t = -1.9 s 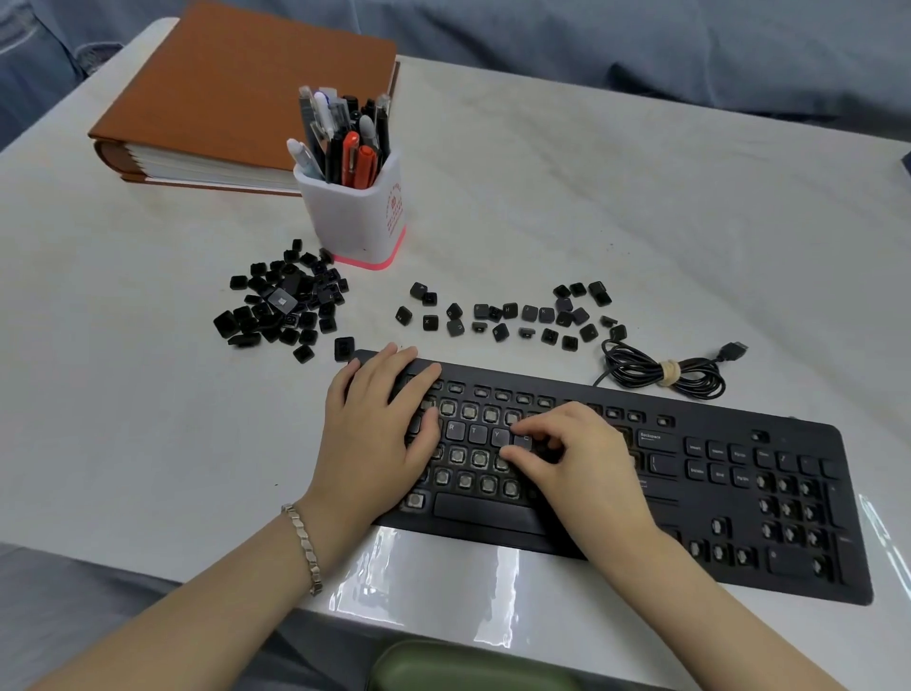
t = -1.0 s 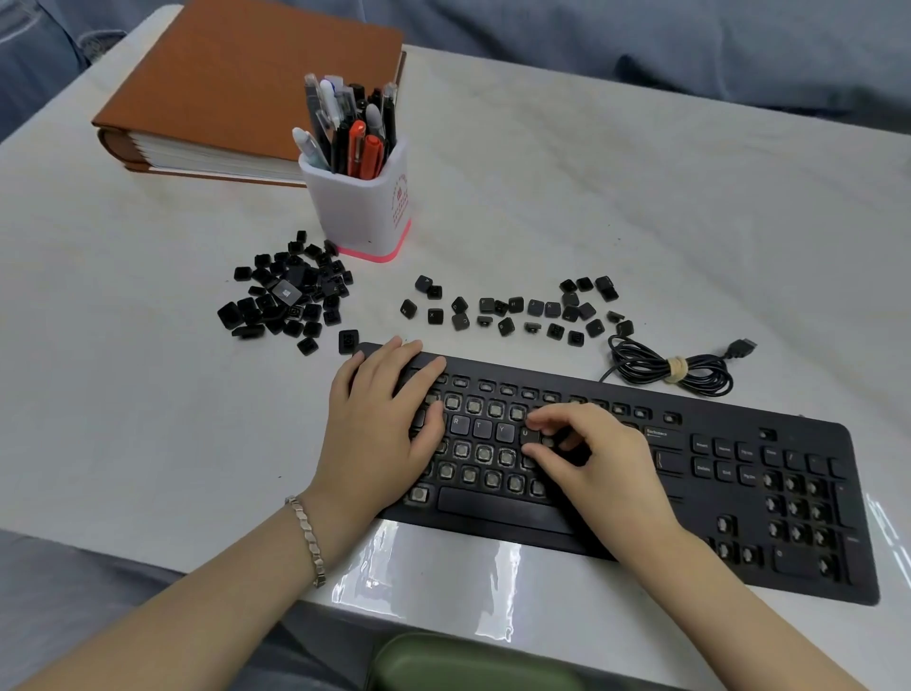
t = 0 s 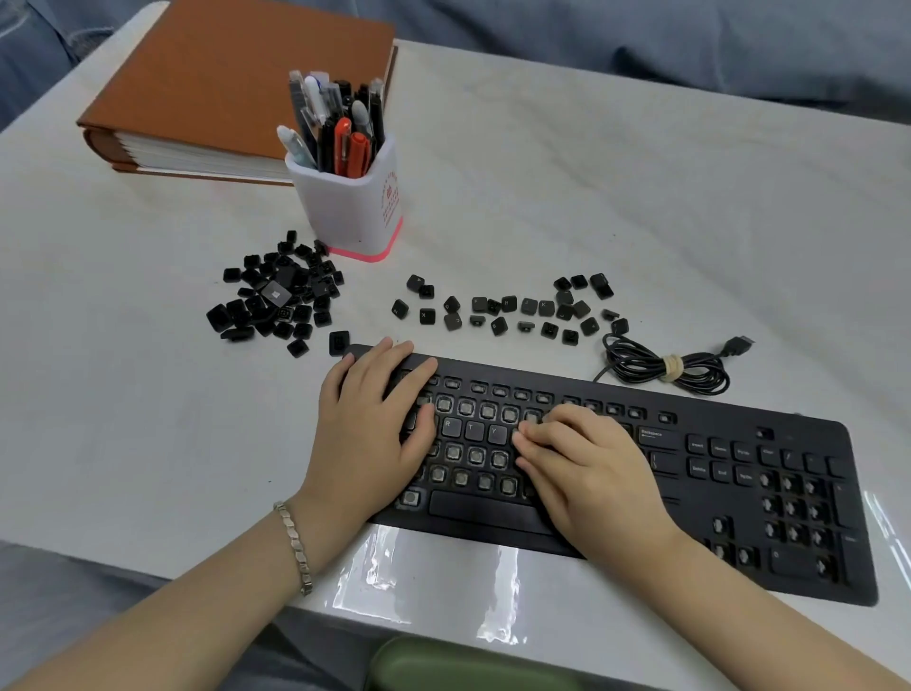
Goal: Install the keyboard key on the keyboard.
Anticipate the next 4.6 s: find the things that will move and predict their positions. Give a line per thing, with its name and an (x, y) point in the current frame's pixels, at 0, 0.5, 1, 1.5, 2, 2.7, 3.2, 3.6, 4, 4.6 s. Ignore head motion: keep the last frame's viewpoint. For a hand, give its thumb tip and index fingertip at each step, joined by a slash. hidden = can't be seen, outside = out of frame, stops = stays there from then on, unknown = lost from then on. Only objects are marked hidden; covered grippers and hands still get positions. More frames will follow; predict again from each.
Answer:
black keycap: (564, 298) (564, 298) (557, 290) (563, 419) (546, 442) stops
left hand: (424, 398)/(426, 366) (424, 400)/(428, 368) (423, 400)/(427, 367) (426, 400)/(428, 367) (426, 398)/(427, 366) (425, 399)/(427, 367) (445, 383)/(442, 365) (579, 268)/(566, 245) (576, 287)/(571, 278) (566, 233)/(573, 249)
right hand: (524, 447)/(516, 434) (582, 274)/(574, 272) (562, 284)/(563, 273) (559, 435)/(550, 416) (539, 463)/(536, 432) (544, 445)/(544, 422) (623, 393)/(611, 381) (670, 364)/(683, 413) (668, 366)/(683, 415) (667, 369)/(703, 416)

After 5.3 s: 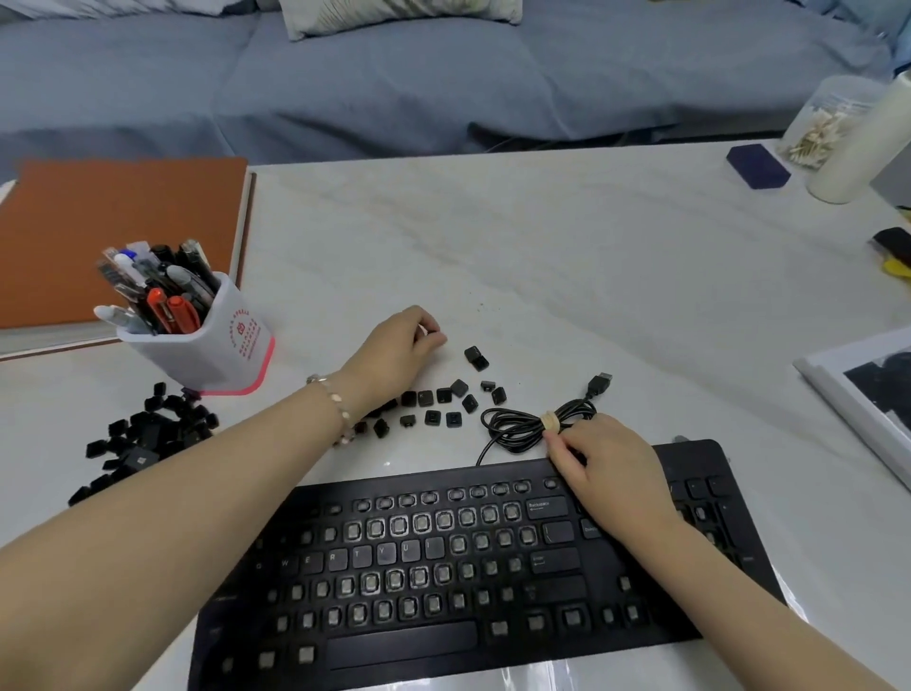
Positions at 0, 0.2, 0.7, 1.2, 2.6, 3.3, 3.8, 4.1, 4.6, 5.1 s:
black keycap: hidden hidden hidden hidden (392, 528) (398, 528) (401, 531) (412, 531) (445, 532) (459, 533)
black keycap: (448, 424) (445, 448) (435, 527) (449, 542) (484, 535) (481, 542) stops
left hand: (440, 328)/(437, 332) (417, 386)/(423, 389) (425, 524)/(442, 509) (449, 522)/(451, 533) (404, 536)/(391, 521) (398, 537)/(406, 515) (405, 540)/(420, 517) (424, 545)/(414, 531) (454, 540)/(461, 524) (474, 546)/(467, 516)
right hand: (544, 427)/(576, 468) (544, 430)/(575, 469) (545, 422)/(580, 473) (447, 578)/(427, 521) (475, 556)/(472, 530) (479, 540)/(478, 517) (488, 548)/(475, 523) (491, 555)/(474, 528) (581, 468)/(563, 448) (582, 467)/(564, 447)

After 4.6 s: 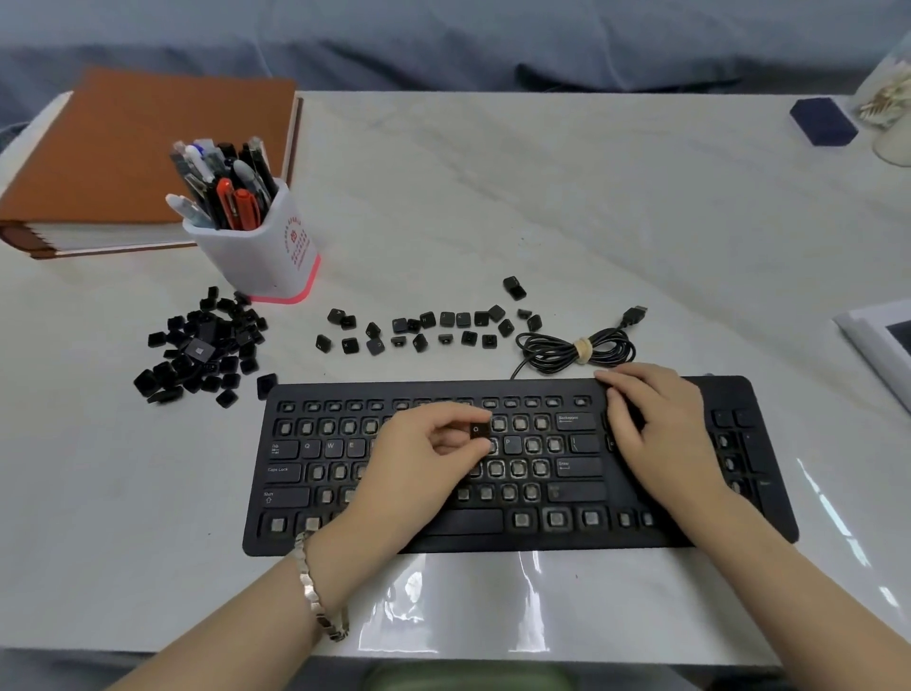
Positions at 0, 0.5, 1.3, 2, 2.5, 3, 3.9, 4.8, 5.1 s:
black keycap: (480, 430) (492, 435) (492, 446) stops
left hand: (488, 438)/(498, 419) (507, 443)/(500, 420) (497, 451)/(495, 430) (491, 448)/(488, 432) (493, 447)/(484, 437) (492, 444)/(483, 434) (486, 454)/(491, 441) (444, 407)/(441, 378) (442, 406)/(439, 377)
right hand: (613, 388)/(595, 374) (613, 388)/(595, 373) (615, 387)/(595, 373) (614, 388)/(595, 373) (615, 388)/(595, 372) (613, 388)/(596, 373) (614, 388)/(596, 372) (503, 286)/(509, 266) (518, 283)/(515, 282)

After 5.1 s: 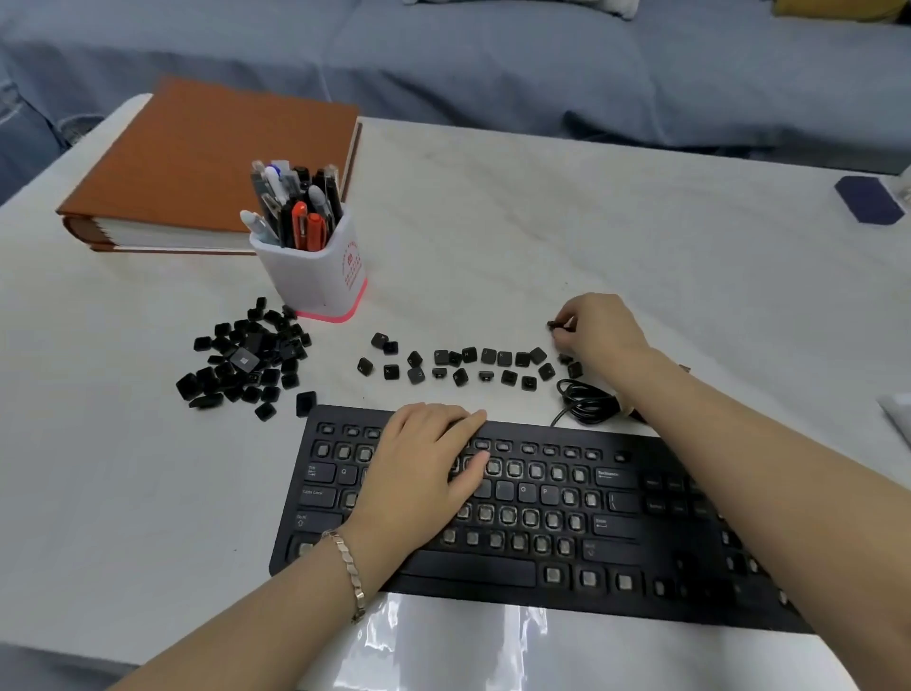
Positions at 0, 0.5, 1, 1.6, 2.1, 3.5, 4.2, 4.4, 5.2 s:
black keycap: (555, 325) (638, 377) (619, 468) (610, 483) (587, 493) (573, 497) stops
black keycap: (569, 325) (647, 417) hidden hidden hidden hidden (622, 475) (619, 478) (619, 489)
right hand: (560, 327)/(557, 326) (630, 378)/(625, 387) (608, 470)/(597, 460) (593, 490)/(594, 469) (578, 502)/(571, 476) (632, 499)/(588, 466) (610, 491)/(602, 450) (601, 492)/(602, 461) (608, 495)/(599, 473)

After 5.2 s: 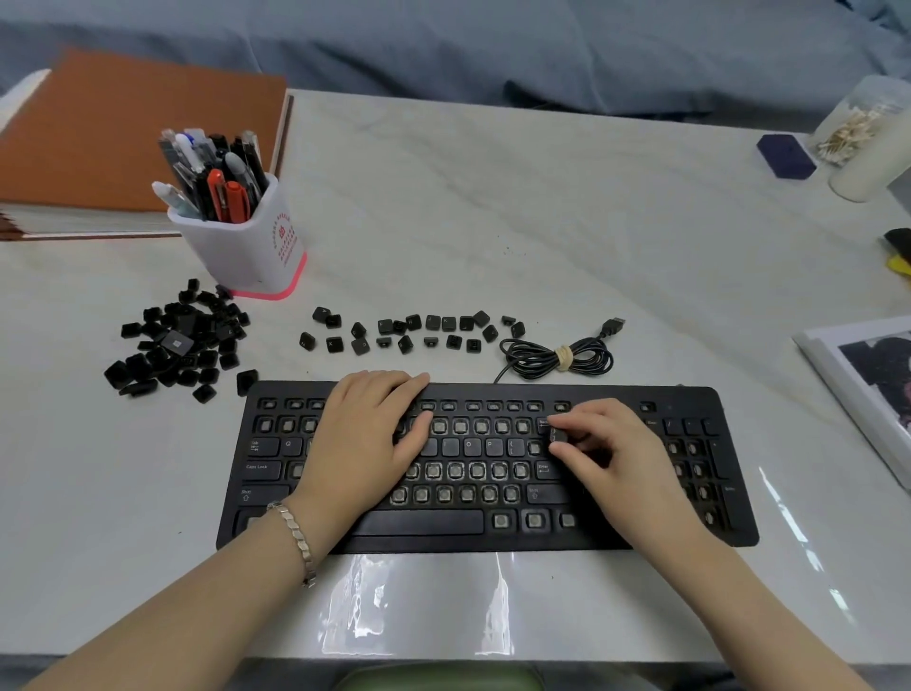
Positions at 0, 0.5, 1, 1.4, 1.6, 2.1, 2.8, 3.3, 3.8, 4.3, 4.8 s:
black keycap: (558, 435) (540, 446) (539, 446) (540, 447) (539, 448) (539, 448) (495, 448) (495, 448) (495, 448) hidden hidden
black keycap: (320, 315) (320, 315) (320, 315) (320, 315) (320, 315) (320, 315) (320, 315) (329, 315) (319, 348) (307, 391) (290, 449)
black keycap: (333, 322) (333, 322) (333, 322) (333, 322) (333, 322) (333, 322) (333, 322) (336, 318) (328, 304) (353, 429) (371, 447)
left hand: (426, 408)/(421, 382) (425, 407)/(420, 381) (425, 407)/(420, 381) (425, 407)/(420, 380) (425, 406)/(420, 380) (424, 407)/(420, 383) (313, 308)/(309, 278) (336, 320)/(340, 313) (337, 308)/(332, 297) (371, 440)/(358, 430) (300, 464)/(292, 434)
right hand: (549, 442)/(540, 422) (529, 452)/(522, 433) (529, 454)/(517, 434) (532, 452)/(525, 433) (542, 451)/(534, 431) (543, 461)/(536, 445) (478, 384)/(474, 382) (480, 389)/(477, 381) (482, 382)/(477, 373) (360, 426)/(357, 415) (378, 447)/(374, 438)

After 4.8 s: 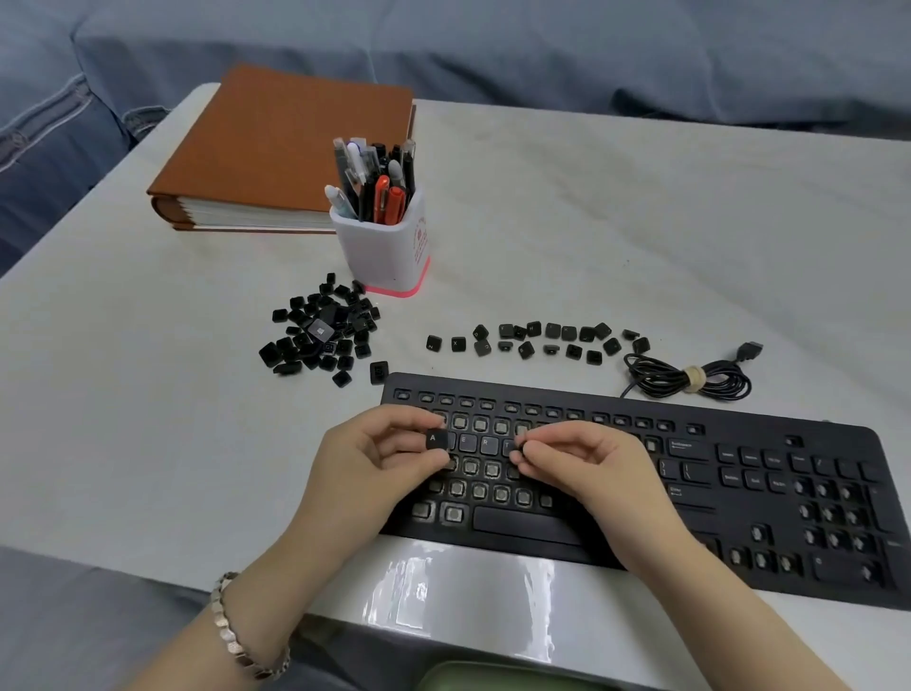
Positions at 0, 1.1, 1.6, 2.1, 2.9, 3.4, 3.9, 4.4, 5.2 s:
black keycap: (437, 440) (407, 463) (407, 465) (407, 464) (406, 461) hidden hidden hidden hidden
black keycap: (518, 447) (515, 464) (518, 468) (518, 468) (511, 465) (505, 457) (413, 440) (427, 451) (429, 462)
left hand: (446, 455)/(446, 426) (433, 464)/(433, 459) (430, 468)/(430, 464) (433, 468)/(435, 455) (429, 468)/(428, 471) (497, 452)/(490, 429) (415, 447)/(425, 430) (436, 461)/(445, 433) (451, 472)/(463, 452)
right hand: (519, 449)/(517, 440) (504, 480)/(510, 457) (506, 481)/(512, 457) (507, 482)/(511, 458) (500, 476)/(503, 461) (498, 472)/(499, 432) (576, 419)/(571, 398) stops

